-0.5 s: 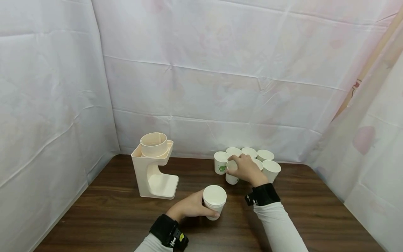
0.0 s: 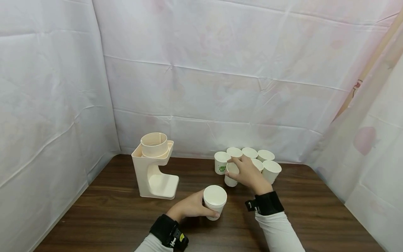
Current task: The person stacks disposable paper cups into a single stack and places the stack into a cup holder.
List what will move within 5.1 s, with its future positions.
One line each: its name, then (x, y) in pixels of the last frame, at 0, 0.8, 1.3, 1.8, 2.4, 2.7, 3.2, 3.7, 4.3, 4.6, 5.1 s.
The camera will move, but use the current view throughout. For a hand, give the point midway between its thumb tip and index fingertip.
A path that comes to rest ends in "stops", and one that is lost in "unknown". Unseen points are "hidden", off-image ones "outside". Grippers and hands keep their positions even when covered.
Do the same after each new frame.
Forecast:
white paper cup with green logo: (232, 175) (232, 176) (233, 176) (233, 177) (230, 179) (228, 180) (223, 185) (218, 191) (214, 196) stops
right hand: (227, 169) (227, 170) (227, 169) (228, 170) (225, 174) (221, 176) (216, 182) (209, 189) (207, 195) (206, 199) (205, 199)

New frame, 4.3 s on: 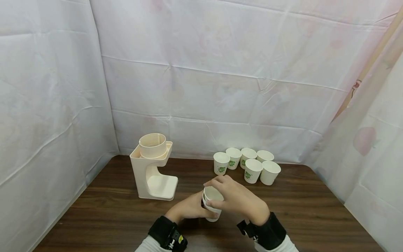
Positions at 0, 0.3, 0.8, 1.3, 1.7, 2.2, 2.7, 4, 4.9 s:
right hand: (206, 196) (205, 200) (204, 200) (204, 201) (205, 198) (214, 188) (228, 178) (241, 166) (245, 164)

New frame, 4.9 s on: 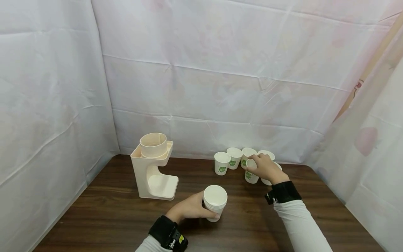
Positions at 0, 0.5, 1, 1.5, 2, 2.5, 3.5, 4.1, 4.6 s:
white paper cup with green logo: (253, 172) (252, 172) (251, 173) (250, 174) (248, 178) (245, 182) (239, 186) (237, 186) (236, 183)
right hand: (246, 164) (247, 165) (246, 165) (244, 167) (240, 171) (235, 175) (231, 178) (229, 179) (229, 175)

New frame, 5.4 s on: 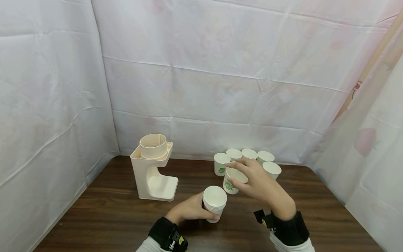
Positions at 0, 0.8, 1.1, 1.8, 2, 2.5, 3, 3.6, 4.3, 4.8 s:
white paper cup with green logo: (234, 181) (222, 184) (218, 190) (214, 197) (214, 199) (213, 199) (214, 199) (215, 196) stops
right hand: (227, 174) (213, 185) (210, 189) (207, 196) (206, 198) (206, 200) (206, 199) (215, 188) (237, 173) (244, 170)

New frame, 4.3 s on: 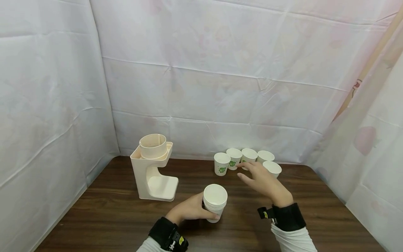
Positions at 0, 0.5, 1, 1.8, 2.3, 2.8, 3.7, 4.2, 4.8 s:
white paper cup with green logo: (272, 169) (272, 169) (272, 169) (267, 174) (267, 174) (267, 176) (264, 178) (256, 181) (250, 183)
right hand: (237, 172) (244, 169) (255, 168) (265, 165) (263, 166) (263, 168) (259, 169) (250, 172) (242, 175)

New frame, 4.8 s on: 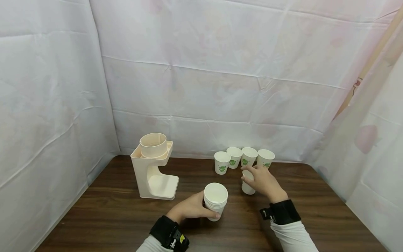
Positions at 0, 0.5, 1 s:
white paper cup with green logo: (249, 182) (243, 181) (239, 177)
right hand: (242, 174) (236, 173) (233, 169)

